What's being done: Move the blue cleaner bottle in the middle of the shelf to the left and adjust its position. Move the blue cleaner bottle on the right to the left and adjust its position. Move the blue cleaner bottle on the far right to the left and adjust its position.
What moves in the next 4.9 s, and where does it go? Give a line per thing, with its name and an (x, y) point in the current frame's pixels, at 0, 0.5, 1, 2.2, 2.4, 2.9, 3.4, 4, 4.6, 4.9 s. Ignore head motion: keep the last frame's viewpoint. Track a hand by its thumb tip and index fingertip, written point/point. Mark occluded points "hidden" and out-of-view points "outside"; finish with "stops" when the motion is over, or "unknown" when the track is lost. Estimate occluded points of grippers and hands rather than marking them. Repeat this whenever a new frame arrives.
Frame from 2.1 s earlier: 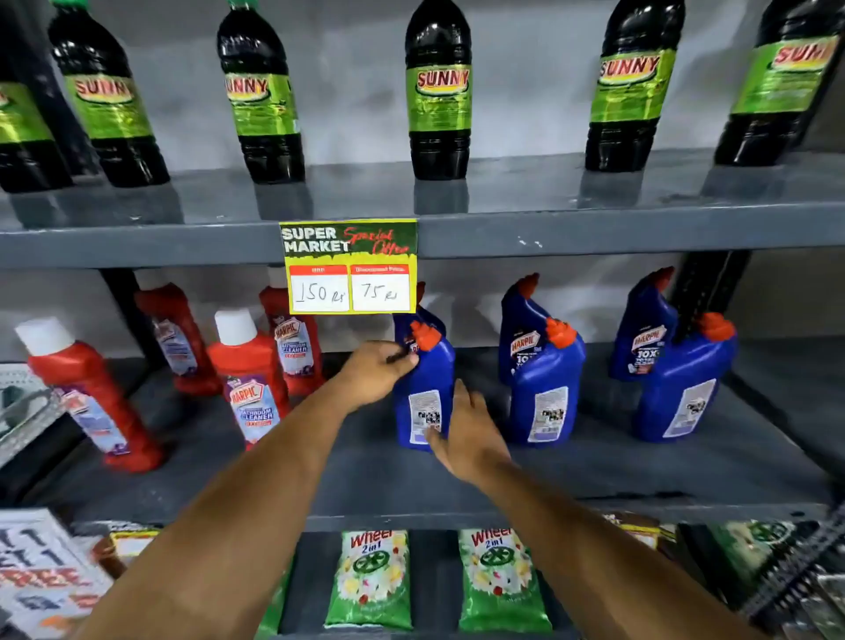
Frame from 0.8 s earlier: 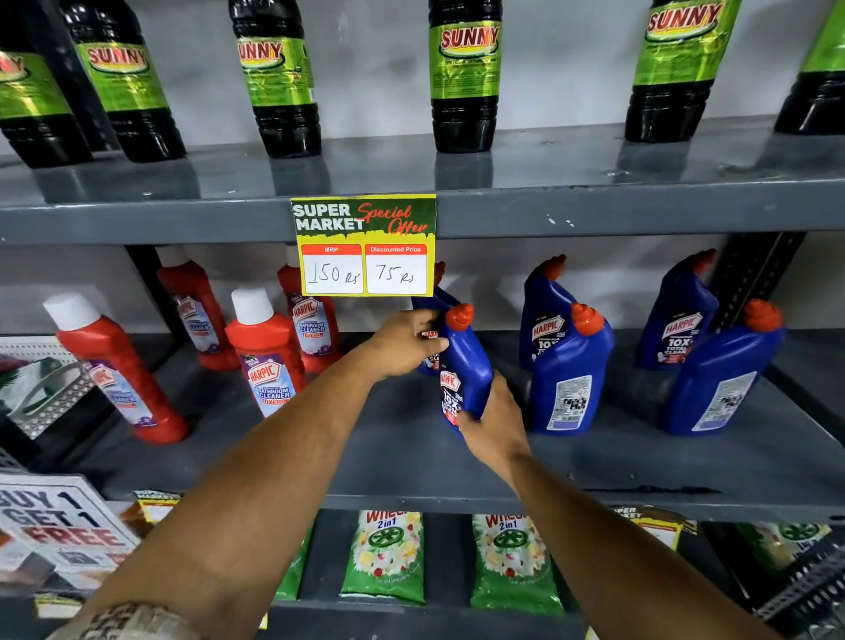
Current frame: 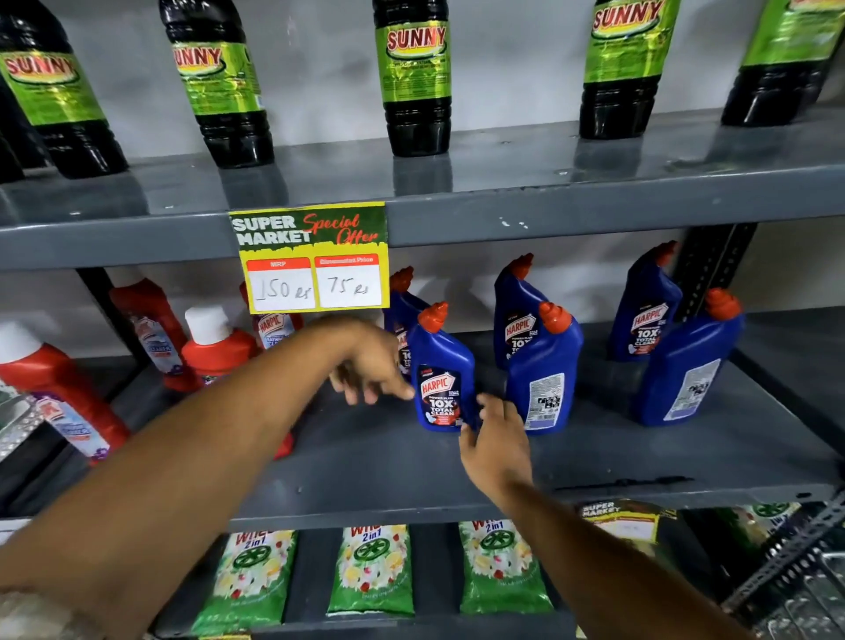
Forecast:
blue Harpic bottle with red cap: (544, 372) (545, 372) (543, 367) (568, 370) (565, 369) (569, 365) stops
blue Harpic bottle with red cap: (688, 363) (688, 363) (688, 363) (688, 363) (688, 363) (688, 363) (687, 358) (691, 358) (697, 356) (705, 355)
left hand: (421, 392)/(397, 394) (583, 334)/(555, 315) (568, 337)/(556, 314) (553, 363)/(556, 335) (548, 381)/(546, 356) (555, 381)/(546, 369) (657, 351)/(648, 339) (700, 329)/(696, 323) (711, 333)/(703, 307) (710, 326)/(708, 305)
right hand: (464, 429)/(478, 404) (524, 410)/(580, 381) (506, 400)/(578, 373) (581, 413)/(585, 376) (587, 407)/(593, 370) (592, 401)/(595, 372) (660, 411)/(705, 389) (643, 403)/(709, 387) (667, 405)/(698, 381) (693, 410)/(714, 373)

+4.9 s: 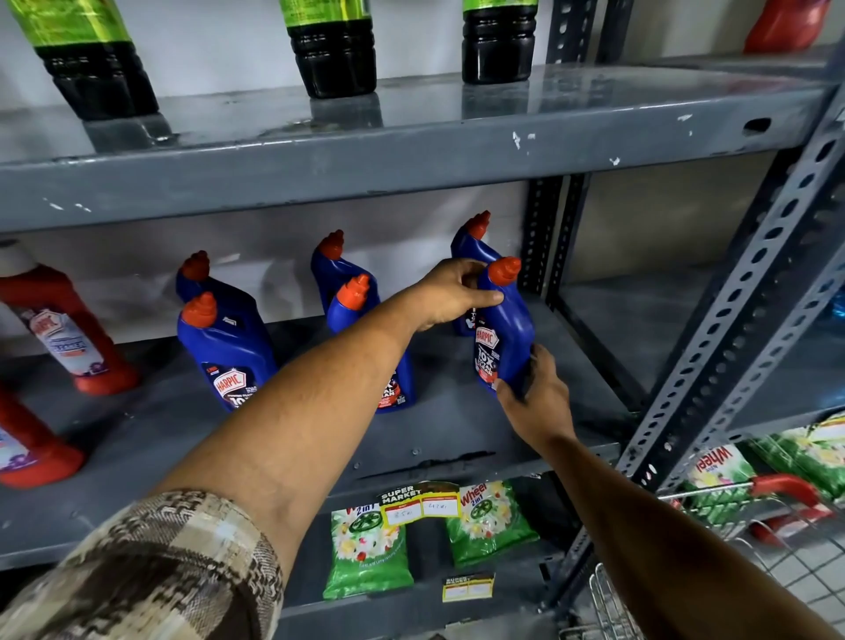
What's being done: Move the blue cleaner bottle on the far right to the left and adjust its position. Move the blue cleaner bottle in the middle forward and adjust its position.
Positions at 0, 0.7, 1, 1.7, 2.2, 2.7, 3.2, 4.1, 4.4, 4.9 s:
blue Harpic bottle with red cap: (370, 344) (370, 344) (370, 344) (370, 344) (370, 344) (370, 344) (370, 344) (354, 354) stops
left hand: (499, 300)/(501, 278) (489, 326)/(488, 298) (490, 359)/(488, 331) (486, 363)/(484, 341) (485, 368)/(482, 345) (487, 370)/(483, 346) (353, 421)/(343, 408) (327, 403)/(325, 373) (226, 446)/(225, 429) (206, 427)/(230, 383)
right hand: (497, 384)/(520, 345) (531, 370)/(539, 325) (530, 376)/(533, 328) (534, 340)/(531, 328) (532, 343)/(532, 334) (532, 345)/(532, 334) (426, 406)/(428, 364) (388, 403)/(399, 355) (356, 443)/(345, 423) (259, 421)/(285, 367)

